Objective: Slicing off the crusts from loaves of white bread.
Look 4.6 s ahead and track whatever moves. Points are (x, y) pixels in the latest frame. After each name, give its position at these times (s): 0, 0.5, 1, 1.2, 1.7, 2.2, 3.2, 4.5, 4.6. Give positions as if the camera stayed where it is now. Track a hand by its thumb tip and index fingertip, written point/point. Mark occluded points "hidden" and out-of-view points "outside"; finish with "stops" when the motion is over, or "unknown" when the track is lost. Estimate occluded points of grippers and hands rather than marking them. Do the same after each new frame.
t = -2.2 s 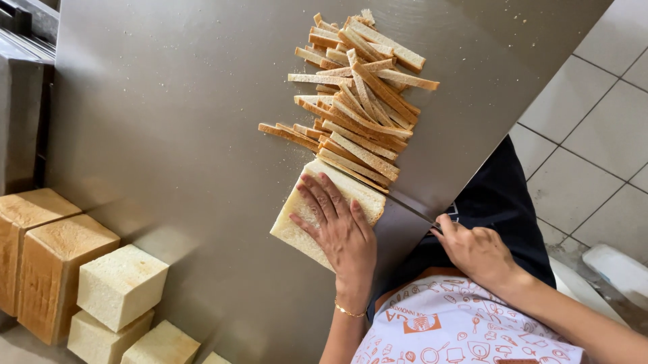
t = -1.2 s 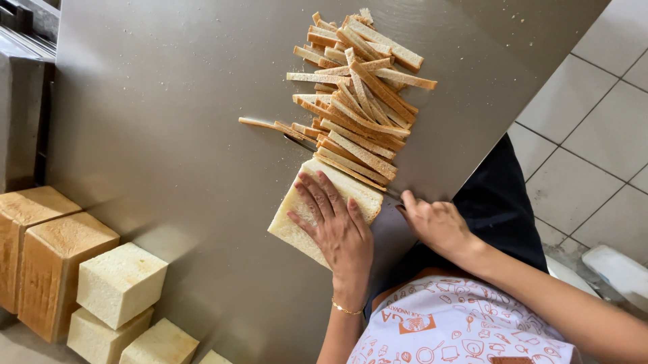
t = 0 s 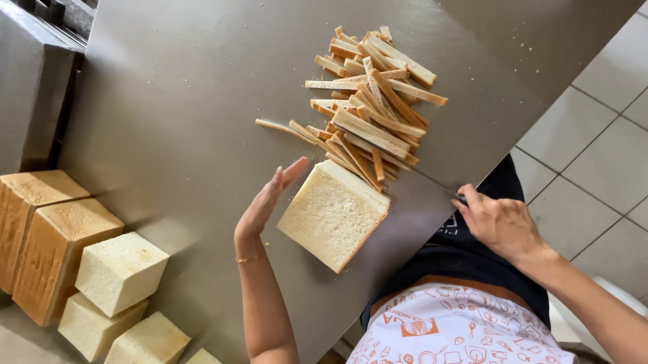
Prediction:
long bread knife with black handle: (423, 176) (408, 142) (375, 144) (357, 156) (321, 151) (379, 210) (358, 196) (371, 202) (349, 189)
stack of white bread slices: (333, 215) (331, 213) (345, 230) (354, 240) (343, 223) (323, 217) stops
left hand: (279, 172)/(302, 162) (297, 176)/(315, 169) (297, 222)/(318, 210) (304, 260)/(329, 240) (312, 262)/(311, 236) (350, 204)/(315, 178) (348, 200)/(318, 175) stops
right hand: (460, 202)/(469, 195) (433, 202)/(438, 195) (396, 207)/(400, 202) (389, 213)/(390, 209) (363, 189)/(366, 180) (412, 244)/(419, 231) (403, 234)/(418, 230) (419, 242)/(433, 235) (397, 226)/(410, 221)

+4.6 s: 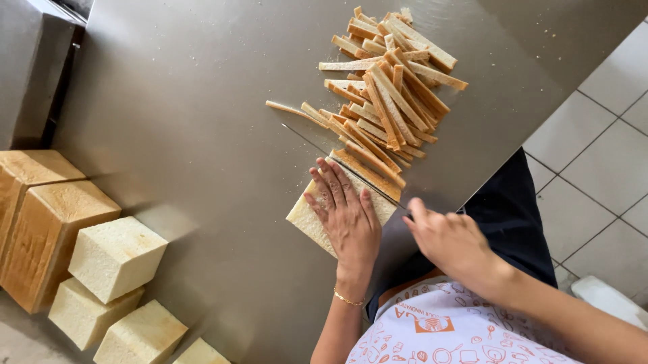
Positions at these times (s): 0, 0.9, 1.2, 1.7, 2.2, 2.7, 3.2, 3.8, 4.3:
long bread knife with black handle: (362, 180) (357, 175) (389, 199) (366, 179) (359, 178) (388, 195) (390, 195) (378, 188) (365, 172)
right hand: (412, 220)/(425, 215) (409, 212)/(425, 213) (442, 236)/(456, 233) (421, 210)/(432, 203) (415, 214)/(422, 210) (441, 228)/(454, 229) (440, 231)/(451, 219) (429, 228)/(434, 222) (416, 206)/(417, 205)

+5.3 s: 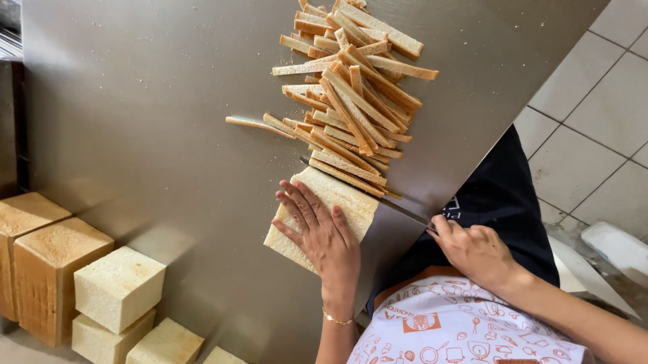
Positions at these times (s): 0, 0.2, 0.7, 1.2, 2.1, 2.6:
long bread knife with black handle: (383, 201) (358, 186) (380, 195) (401, 202) (408, 148) outside
left hand: (333, 207)/(298, 181) (334, 206)/(299, 179) (333, 207)/(297, 182) (331, 206)/(293, 182) (278, 240)/(280, 247) (282, 277)/(246, 272)
right hand: (432, 232)/(440, 222) (411, 218)/(418, 208) (430, 226)/(437, 218) (451, 236)/(456, 225) (459, 201)/(462, 193) (469, 48)/(481, 1)

